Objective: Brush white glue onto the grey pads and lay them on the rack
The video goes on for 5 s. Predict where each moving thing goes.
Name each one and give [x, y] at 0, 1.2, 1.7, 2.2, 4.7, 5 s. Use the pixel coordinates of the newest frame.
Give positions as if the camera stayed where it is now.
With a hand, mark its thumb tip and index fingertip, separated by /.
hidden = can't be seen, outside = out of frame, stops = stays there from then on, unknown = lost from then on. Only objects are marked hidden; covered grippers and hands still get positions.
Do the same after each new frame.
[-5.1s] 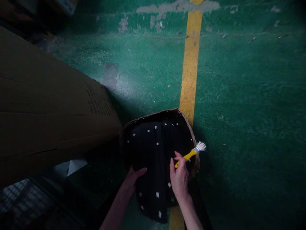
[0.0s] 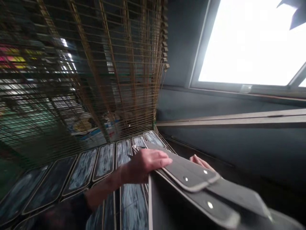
yellow-handled brush: hidden [195, 179] [190, 182] [172, 172] hidden hidden
stack of grey pads: [191, 192] [162, 199] [163, 197] [164, 159] [162, 203] [162, 203]
grey pad with light border: [184, 169] [165, 173] [165, 172] hidden hidden [168, 183]
left hand: [164, 177]/[172, 164] [154, 168]/[163, 166] [157, 169]/[153, 161] [161, 174]/[158, 175] unknown
right hand: [197, 155]/[193, 163] [175, 182]/[181, 181] [173, 183]/[179, 183] [159, 182]/[160, 176] unknown

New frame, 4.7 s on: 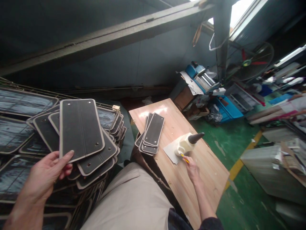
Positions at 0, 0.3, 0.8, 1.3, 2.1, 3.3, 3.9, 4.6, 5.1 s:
yellow-handled brush: [185, 158] [188, 158] [190, 163] [188, 162] [172, 141] [65, 123] [54, 113] [34, 128] [64, 162]
grey pad with light border: hidden [81, 129] [81, 129] [80, 130] [76, 128] [65, 143] [66, 142] [61, 143] [59, 143]
right hand: [184, 159]/[183, 157] [190, 160]/[189, 158] [195, 162]/[192, 165] [195, 161]/[191, 164] [173, 146]/[174, 140] [75, 124]/[73, 124] [61, 109]/[62, 110] [40, 124]/[41, 126] [73, 155]/[71, 157]

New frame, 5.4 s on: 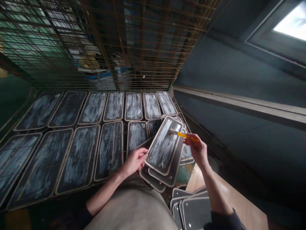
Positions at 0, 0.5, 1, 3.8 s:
yellow-handled brush: [182, 135] [176, 146] [177, 168] [187, 148]
grey pad with light border: [164, 145] [164, 145] [163, 144] [32, 111]
left hand: [150, 154]/[149, 155] [149, 154]/[149, 154] [150, 155]/[149, 154] [80, 149]/[83, 150]
right hand: [189, 139]/[186, 136] [181, 152]/[177, 150] [187, 168]/[183, 166] [189, 155]/[189, 149]

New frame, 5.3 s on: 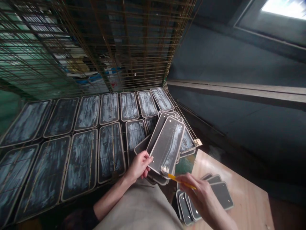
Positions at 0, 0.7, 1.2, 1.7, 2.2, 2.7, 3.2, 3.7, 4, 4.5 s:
yellow-handled brush: [176, 178] [174, 125] [175, 139] [169, 171] [185, 127] [190, 130] [186, 160] [185, 153] [175, 157] [178, 125]
right hand: [184, 184]/[178, 182] [178, 130]/[175, 128] [180, 145]/[176, 143] [177, 173]/[172, 169] [187, 130]/[185, 127] [194, 135]/[191, 132] [191, 166]/[187, 161] [194, 157]/[191, 154] [183, 155]/[180, 154] [182, 126]/[180, 126]

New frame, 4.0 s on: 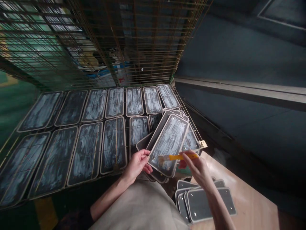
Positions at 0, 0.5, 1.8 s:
yellow-handled brush: [177, 157] [182, 124] [181, 162]
right hand: [185, 156]/[182, 155] [187, 126]/[185, 125] [187, 166]/[185, 162]

